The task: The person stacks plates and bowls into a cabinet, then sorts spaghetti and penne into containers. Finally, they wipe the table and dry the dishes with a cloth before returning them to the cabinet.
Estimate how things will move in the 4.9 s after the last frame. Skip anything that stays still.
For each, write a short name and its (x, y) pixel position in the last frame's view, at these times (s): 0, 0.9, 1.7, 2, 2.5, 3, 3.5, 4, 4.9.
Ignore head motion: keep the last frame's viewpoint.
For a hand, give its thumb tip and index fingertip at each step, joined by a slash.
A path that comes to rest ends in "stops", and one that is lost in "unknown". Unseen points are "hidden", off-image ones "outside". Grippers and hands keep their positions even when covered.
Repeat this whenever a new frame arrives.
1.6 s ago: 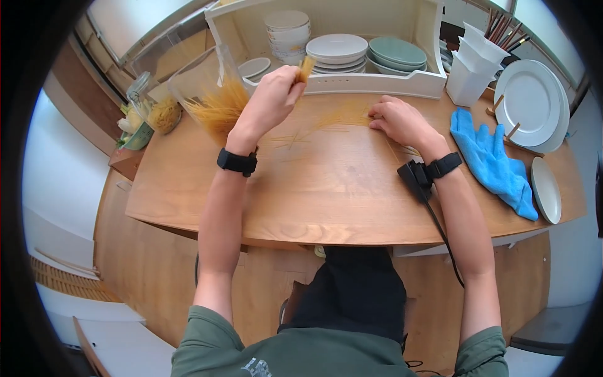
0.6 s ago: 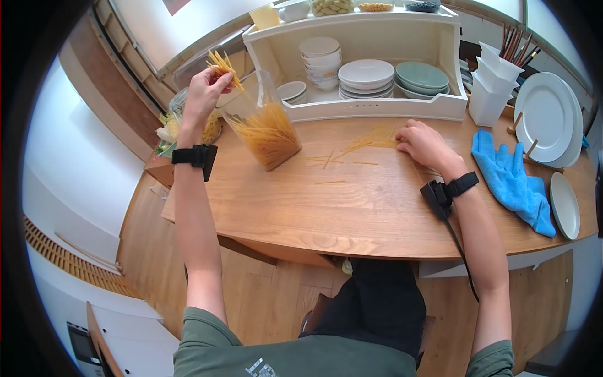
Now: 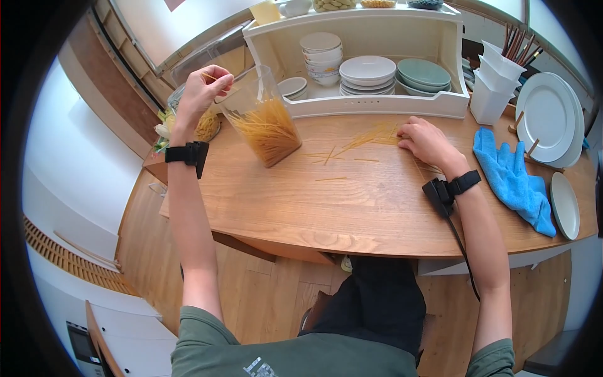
loose spaghetti strands: (369, 139) (369, 139) (372, 138) (370, 138) (377, 137) (357, 145) (388, 149) (374, 150) hidden
left hand: (231, 75)/(231, 78) (348, 127)/(343, 119) (361, 155)/(332, 125) (367, 175)/(345, 132) (364, 179)/(361, 136) (345, 164)/(351, 138) (360, 159)/(358, 134) (375, 164)/(370, 131) (378, 155)/(381, 137)
right hand: (403, 144)/(403, 136) (402, 143)/(403, 136) (394, 126)/(393, 117) (392, 127)/(390, 118) (398, 126)/(393, 118) (380, 155)/(378, 135) (422, 122)/(421, 116) (402, 145)/(400, 136) (389, 155)/(384, 143)

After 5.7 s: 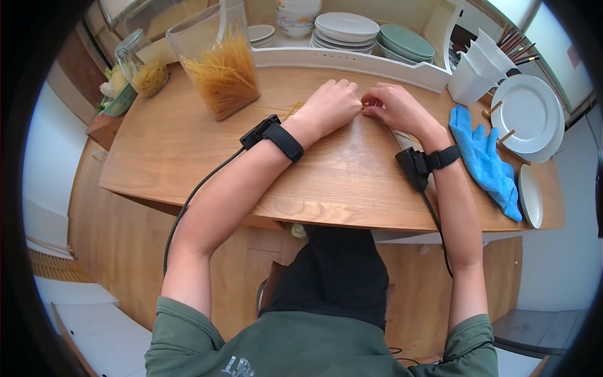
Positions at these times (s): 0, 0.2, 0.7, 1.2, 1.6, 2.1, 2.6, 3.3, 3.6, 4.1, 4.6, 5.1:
bunch of dry spaghetti: (362, 106) (363, 105) (360, 105) (340, 85) (335, 71) outside outside hidden hidden hidden hidden hidden
loose spaghetti strands: hidden hidden hidden (360, 96) (360, 96) (360, 96) (360, 96) (360, 96) (360, 96) (360, 96) (398, 117) (382, 113)
left hand: (348, 107)/(344, 105) (349, 105)/(346, 103) (347, 103)/(344, 102) (328, 82)/(327, 82) (323, 72)/(321, 72) outside outside outside/(199, 1) outside (290, 124)/(281, 102) (292, 117)/(292, 93) (355, 146)/(337, 103)
right hand: (365, 110)/(366, 102) (366, 109)/(367, 102) (367, 108)/(373, 105) (368, 107)/(372, 105) (369, 107)/(373, 106) (370, 107)/(374, 105) (370, 108)/(374, 106) (370, 107)/(374, 106) (369, 109)/(373, 107) (376, 100)/(380, 98) (411, 141)/(415, 108) (405, 136)/(407, 118)

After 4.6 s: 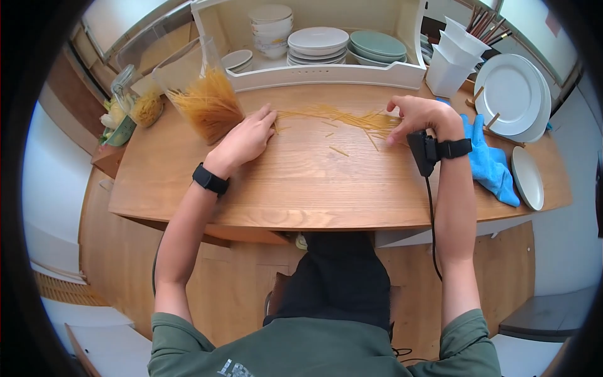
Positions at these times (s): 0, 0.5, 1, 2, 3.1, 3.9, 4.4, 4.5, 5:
bunch of dry spaghetti: hidden hidden hidden hidden (351, 115) (336, 83) (329, 87) stops
loose spaghetti strands: (356, 120) (343, 119) (335, 119) (329, 117) (340, 124) stops
left hand: (274, 134)/(272, 112) (333, 154)/(313, 115) (323, 135)/(313, 99) (313, 122)/(309, 111) (312, 122)/(340, 103) (346, 111)/(345, 103) (338, 111)/(344, 114) (337, 109)/(342, 115) (337, 103)/(337, 111)
right hand: (389, 142)/(392, 109) (384, 137)/(384, 119) (368, 125)/(368, 108) (366, 124)/(371, 117) (360, 119)/(364, 116) (335, 87)/(333, 90) (327, 86)/(323, 91) (327, 84)/(324, 90) (331, 81)/(328, 89)

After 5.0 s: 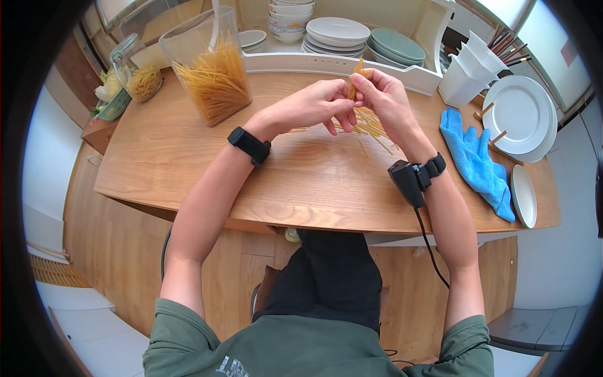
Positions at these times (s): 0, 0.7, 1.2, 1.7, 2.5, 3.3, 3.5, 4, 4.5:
bunch of dry spaghetti: (355, 79) (351, 78) (329, 47) (194, 11) hidden hidden hidden hidden hidden
left hand: (359, 99)/(357, 107) (356, 88)/(349, 109) (330, 55)/(312, 78) (174, 17)/(166, 20) (254, 37)/(250, 35) (309, 110)/(306, 108) (321, 107)/(319, 103) (344, 126)/(343, 98) (345, 128)/(348, 104)
right hand: (355, 75)/(350, 83) (354, 78)/(344, 83) (372, 70)/(364, 74) (373, 75)/(369, 79) (386, 74)/(379, 78) (394, 106)/(395, 103) (382, 104)/(382, 103) (401, 121)/(400, 111) (386, 133)/(392, 130)

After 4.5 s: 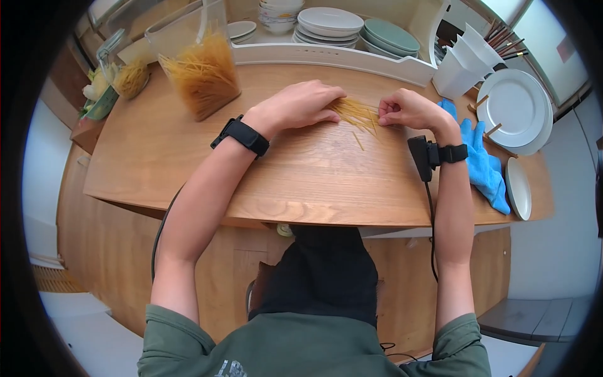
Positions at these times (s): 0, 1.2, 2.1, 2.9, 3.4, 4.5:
bunch of dry spaghetti: (354, 112) (353, 111) (349, 108) (351, 106) (351, 103) (345, 74)
left hand: (339, 119)/(342, 95) (334, 111)/(338, 102) (341, 113)/(339, 100) (346, 110)/(341, 101) (345, 107)/(337, 101) (330, 84)/(322, 80)
right hand: (381, 125)/(386, 121) (372, 137)/(378, 122) (356, 114)/(356, 100) (353, 107)/(356, 102) (351, 107)/(353, 103) (375, 74)/(377, 72)

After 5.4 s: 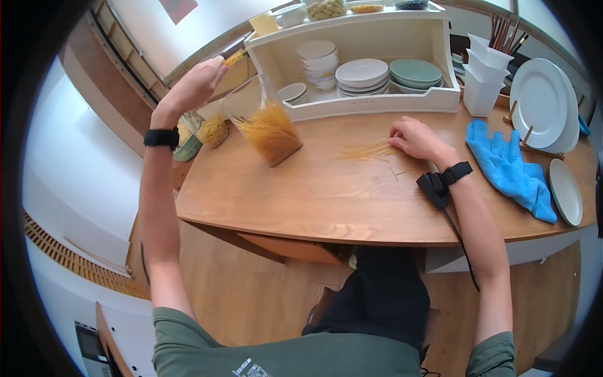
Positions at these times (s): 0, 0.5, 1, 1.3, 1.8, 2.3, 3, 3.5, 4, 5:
single spaghetti strand: hidden hidden hidden hidden hidden hidden (201, 81) (252, 79) hidden hidden
left hand: (228, 66)/(218, 71) (244, 87)/(240, 85) (231, 165)/(223, 166) (230, 172)/(227, 173) (217, 177)/(216, 180) (219, 195)/(217, 198) (205, 94)/(205, 98) (254, 86)/(250, 89) (299, 194)/(299, 187) (260, 120)/(257, 118)

